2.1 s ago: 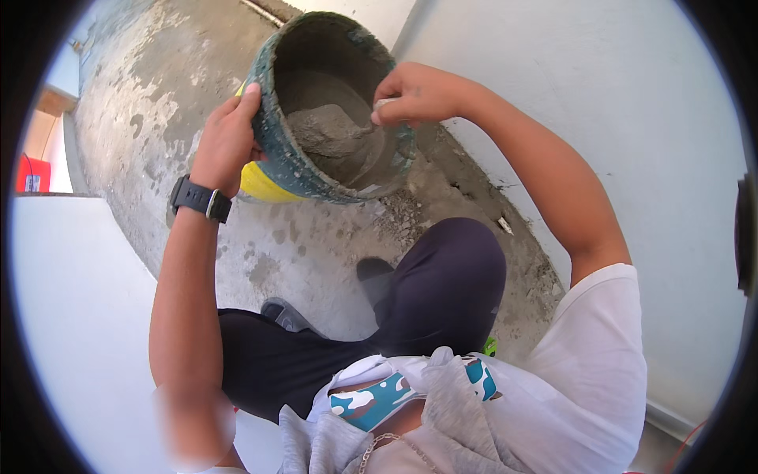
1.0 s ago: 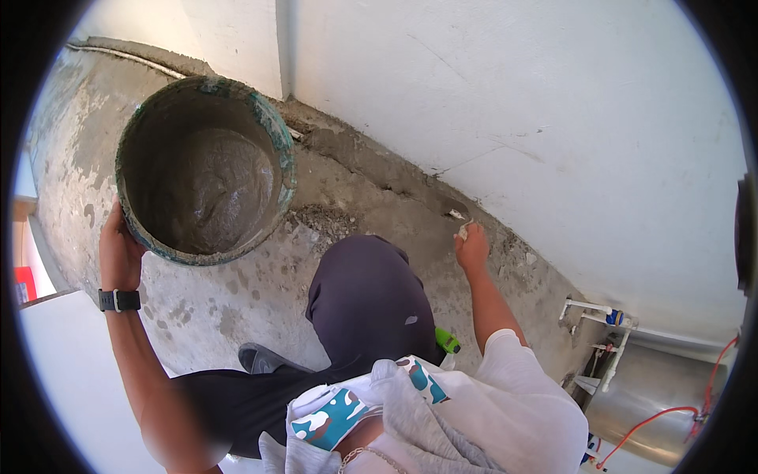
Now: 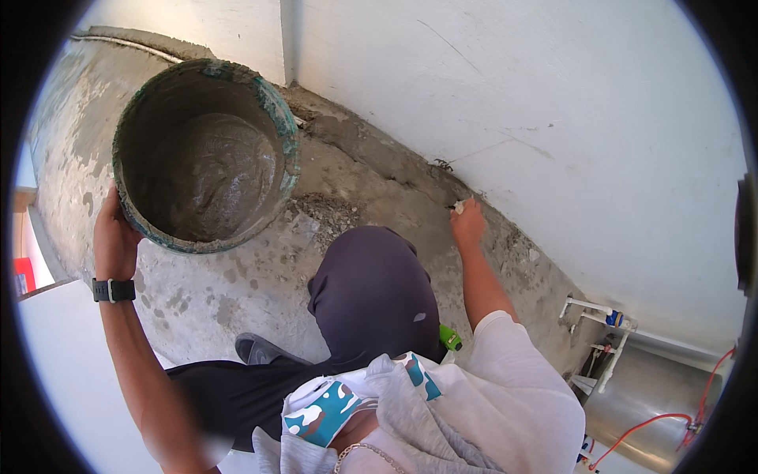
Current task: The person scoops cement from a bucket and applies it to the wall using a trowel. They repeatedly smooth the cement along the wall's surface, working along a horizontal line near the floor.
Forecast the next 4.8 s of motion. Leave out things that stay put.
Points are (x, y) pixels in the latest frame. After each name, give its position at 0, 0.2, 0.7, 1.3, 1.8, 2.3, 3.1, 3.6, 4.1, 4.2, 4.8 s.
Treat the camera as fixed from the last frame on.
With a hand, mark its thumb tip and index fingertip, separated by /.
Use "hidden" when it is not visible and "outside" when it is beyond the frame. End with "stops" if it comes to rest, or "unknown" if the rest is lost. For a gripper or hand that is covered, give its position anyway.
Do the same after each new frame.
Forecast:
metal trowel with pale handle: (451, 194) (455, 201) (452, 202) (459, 205) (455, 206) (454, 206) (453, 216) (472, 220) (472, 217) (469, 217) (474, 205)
right hand: (454, 213)/(465, 205) (459, 224)/(468, 216) (455, 222)/(463, 215) (460, 228)/(472, 225) (455, 225)/(467, 221) (453, 224)/(465, 218) (449, 243)/(462, 238) (473, 245)/(481, 239) (478, 241)/(481, 232) (477, 240)/(478, 235) (482, 226)/(483, 220)

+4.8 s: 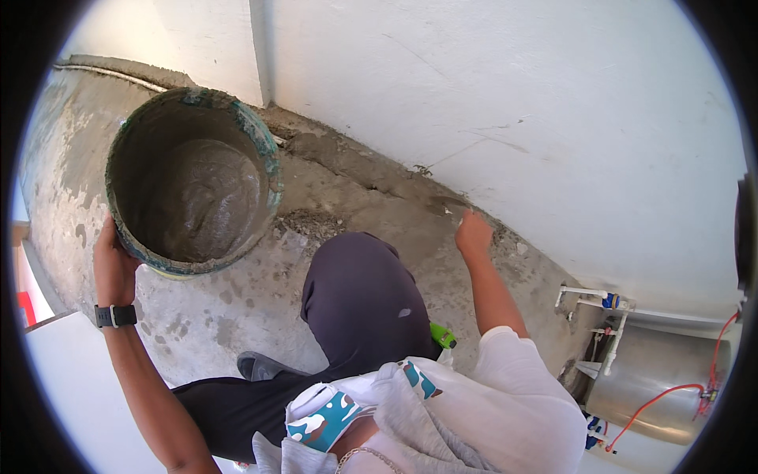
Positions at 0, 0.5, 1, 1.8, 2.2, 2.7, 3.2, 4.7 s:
metal trowel with pale handle: (456, 206) (454, 206) (441, 226) (447, 220) (238, 157) (211, 224) (340, 162) (442, 228)
left hand: (108, 211)/(132, 201) (109, 213)/(133, 205) (108, 212)/(134, 202) (123, 208)/(144, 204) (129, 196)/(152, 197) (120, 202)/(144, 202) (112, 208)/(134, 205) (99, 222)/(118, 210)
right hand: (466, 225)/(467, 219) (465, 226)/(467, 220) (446, 237)/(450, 245) (453, 231)/(458, 241) (271, 165)/(271, 156) (224, 217)/(229, 202) (385, 165)/(391, 160) (447, 235)/(447, 249)

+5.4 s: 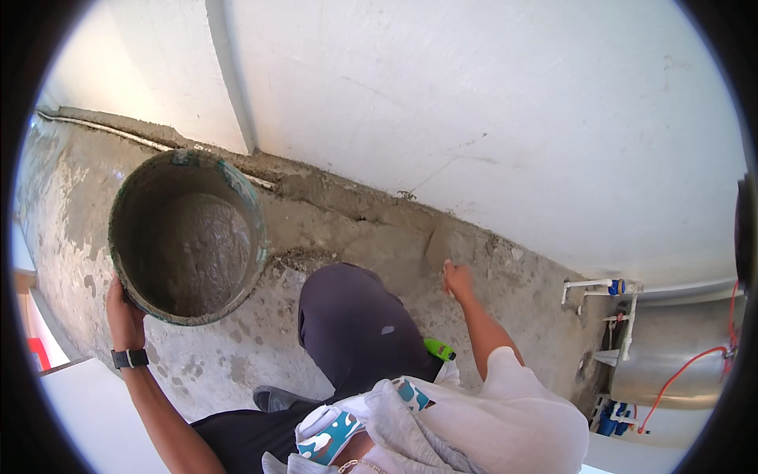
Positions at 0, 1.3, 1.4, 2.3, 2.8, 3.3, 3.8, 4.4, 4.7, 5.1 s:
metal trowel with pale handle: (441, 252) (441, 241) (439, 239) (394, 227) (390, 226) (391, 224) (372, 240) (364, 243) (365, 209) (344, 210)
right hand: (446, 259)/(445, 279) (449, 245)/(441, 259) (446, 243)/(438, 257) (398, 228)/(393, 246) (390, 225)/(390, 242) (389, 229)/(392, 248) (369, 242)/(372, 266) (365, 243)/(369, 264) (362, 230)/(378, 230) (348, 225)/(362, 218)

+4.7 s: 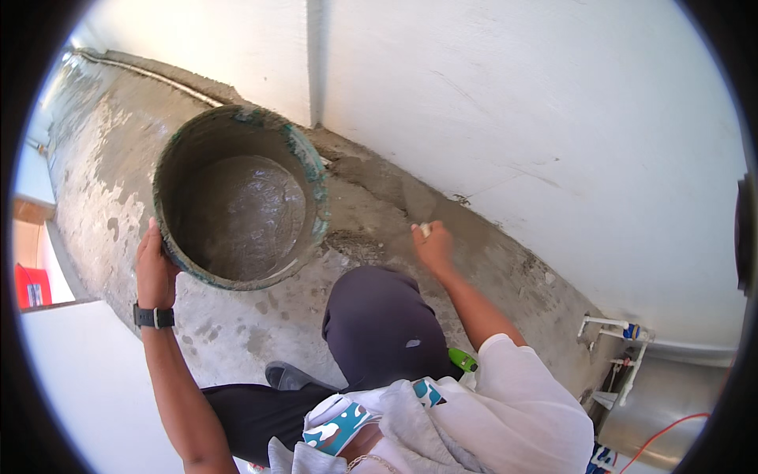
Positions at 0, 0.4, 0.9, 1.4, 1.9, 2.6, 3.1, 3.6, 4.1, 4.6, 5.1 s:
green cement bucket with yellow label: (240, 199) (244, 197) (245, 196) (253, 207) (260, 202) (234, 201) (228, 207) (229, 206) (238, 200) stops
metal trowel with pale handle: (420, 205) (398, 202) (319, 156) (259, 231) (273, 234) (366, 154) (350, 164) (358, 169) (376, 132) (253, 225) (258, 232)
left hand: (152, 219)/(176, 213) (159, 218)/(183, 215) (170, 205)/(194, 209) (176, 205)/(198, 214) (182, 197)/(202, 203) (146, 213)/(166, 206) (140, 227)/(159, 215) (138, 224)/(161, 213) (156, 215)/(179, 214) (166, 212)/(189, 211) (158, 214)/(182, 212)
right hand: (414, 225)/(428, 228) (400, 218)/(414, 213) (355, 187)/(358, 166) (256, 216)/(256, 207) (262, 229)/(281, 220) (395, 149)/(410, 158) (356, 179)/(366, 175) (366, 195)/(374, 184) (385, 168)/(398, 164) (269, 200)/(271, 189) (272, 231)/(283, 220)

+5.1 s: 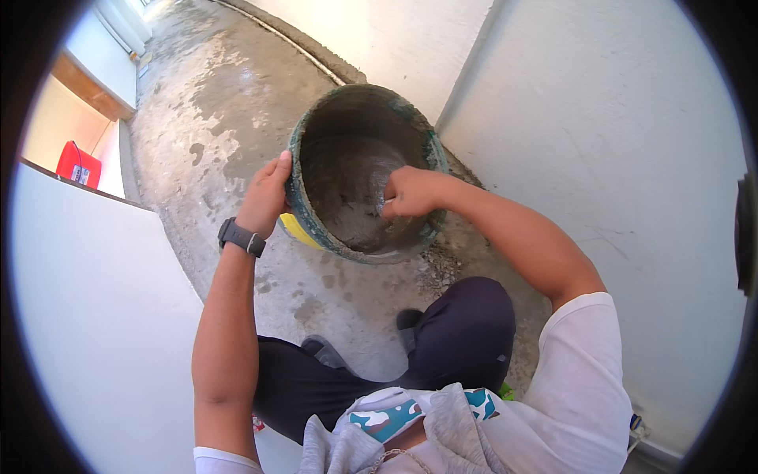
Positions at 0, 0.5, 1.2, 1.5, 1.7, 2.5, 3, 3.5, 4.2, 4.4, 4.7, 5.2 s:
green cement bucket with yellow label: (365, 177) (357, 172) (339, 173) (300, 174) (284, 183) (275, 187) (256, 191) (256, 186) (262, 178) stops
metal trowel with pale handle: (372, 210) (450, 170) (480, 214) (478, 219) (481, 219) (464, 205) (449, 188) (487, 232) (502, 236) (506, 232) (511, 233) (518, 235)
left hand: (285, 153)/(306, 163) (267, 152)/(289, 158) (245, 157)/(269, 155) (222, 175)/(240, 169) (212, 187)/(228, 182) (203, 176)/(217, 173) (186, 201)/(199, 195) (187, 208)/(201, 203) (191, 202)/(206, 195) stops
right hand: (389, 214)/(397, 208) (487, 180)/(494, 185) (481, 233)/(492, 227) (477, 238)/(490, 230) (481, 241)/(494, 233) (461, 230)/(471, 221) (450, 212)/(453, 205) (485, 253)/(493, 243) (501, 261)/(508, 252) (509, 256)/(512, 250) (516, 255)/(519, 248) (525, 256)/(527, 250)

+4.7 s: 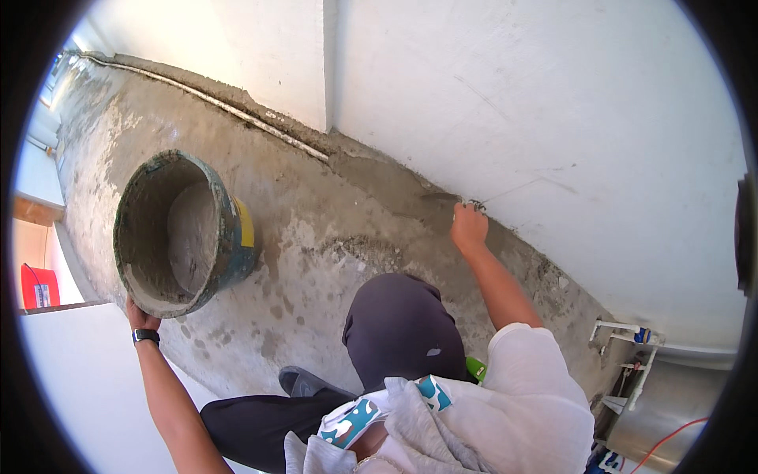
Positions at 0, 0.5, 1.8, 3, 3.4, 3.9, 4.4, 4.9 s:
metal trowel with pale handle: (445, 199) (453, 199) (437, 211) (406, 185) (358, 150) (342, 167) (311, 133) (343, 182)
left hand: (134, 283)/(144, 271) (134, 282)/(143, 269) (133, 284)/(142, 271) (135, 285)/(145, 272) (134, 283)/(143, 269) (125, 263)/(135, 258) (139, 239)/(152, 236) (153, 199)/(166, 211)
right hand: (458, 220)/(459, 211) (467, 217)/(468, 210) (445, 233)/(448, 227) (416, 207)/(423, 197) (357, 179)/(372, 171) (334, 184)/(348, 182) (317, 154)/(333, 164) (338, 203)/(358, 223)

